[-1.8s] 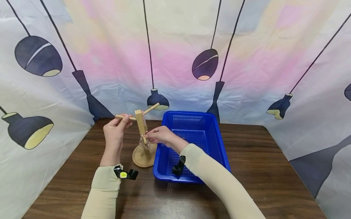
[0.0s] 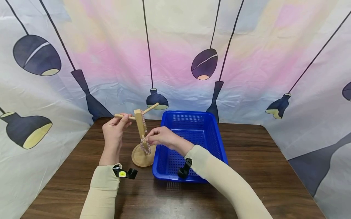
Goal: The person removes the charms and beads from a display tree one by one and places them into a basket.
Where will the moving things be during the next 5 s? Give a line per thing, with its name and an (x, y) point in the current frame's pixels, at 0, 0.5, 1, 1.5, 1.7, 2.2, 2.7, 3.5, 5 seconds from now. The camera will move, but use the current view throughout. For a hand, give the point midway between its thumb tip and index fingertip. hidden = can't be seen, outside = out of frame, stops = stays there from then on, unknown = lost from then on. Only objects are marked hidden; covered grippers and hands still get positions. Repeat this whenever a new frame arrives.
beaded bracelet with gold charm: (145, 147) (145, 148) (146, 148) (146, 148) (148, 147) (160, 144) (168, 151) (171, 160) (174, 159)
right hand: (141, 141) (141, 142) (141, 141) (142, 141) (144, 141) (155, 138) (163, 144) (167, 154) (170, 153)

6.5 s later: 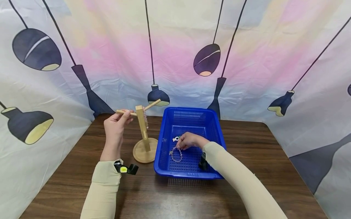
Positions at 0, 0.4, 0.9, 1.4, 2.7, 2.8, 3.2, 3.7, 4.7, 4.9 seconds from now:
right hand: (173, 148) (173, 148) (173, 148) (174, 149) (174, 150) (174, 150) (172, 143) (170, 131) (160, 106) (157, 103)

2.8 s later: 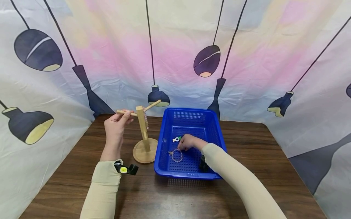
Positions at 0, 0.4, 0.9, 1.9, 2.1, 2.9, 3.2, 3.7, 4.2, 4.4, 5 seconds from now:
left hand: (125, 111) (125, 110) (125, 111) (125, 111) (125, 111) (125, 111) (125, 110) (126, 108) (127, 106) (127, 106) (130, 105)
right hand: (174, 150) (172, 144) (170, 131) (160, 107) (158, 103) (154, 100) (154, 101) (155, 103) (155, 107) (154, 110) (148, 116)

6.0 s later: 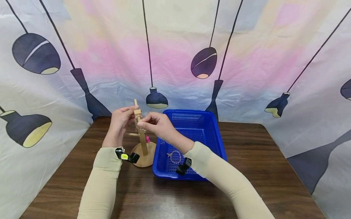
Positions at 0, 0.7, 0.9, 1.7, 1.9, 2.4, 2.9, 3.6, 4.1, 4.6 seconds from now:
left hand: (132, 106) (127, 109) (125, 113) (122, 127) (123, 127) (125, 130) stops
right hand: (136, 125) (135, 125) (135, 125) (135, 125) (135, 125) (135, 125) (135, 125) (136, 120) (139, 114) (138, 117)

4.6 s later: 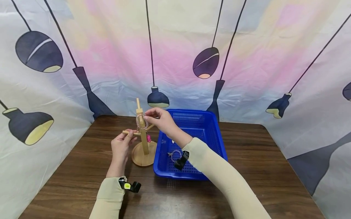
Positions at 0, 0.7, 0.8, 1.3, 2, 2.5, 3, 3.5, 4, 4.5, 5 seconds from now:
beaded bracelet with pink charm: (142, 122) (142, 122) (142, 122) (141, 123) (142, 125) (142, 126) (142, 127) (142, 129) stops
right hand: (139, 116) (138, 116) (138, 116) (137, 117) (138, 119) (138, 120) (138, 121) (138, 122) stops

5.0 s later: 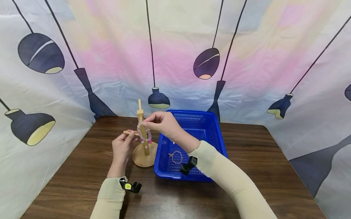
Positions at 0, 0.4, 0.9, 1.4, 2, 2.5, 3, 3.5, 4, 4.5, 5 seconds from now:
beaded bracelet with pink charm: (144, 131) (149, 133) (156, 138) (165, 140) (171, 148) (177, 153) (179, 157) (182, 159) (183, 157) stops
right hand: (139, 125) (143, 126) (150, 132) (160, 134) (166, 142) (172, 147) (175, 151) (177, 154) (179, 150) stops

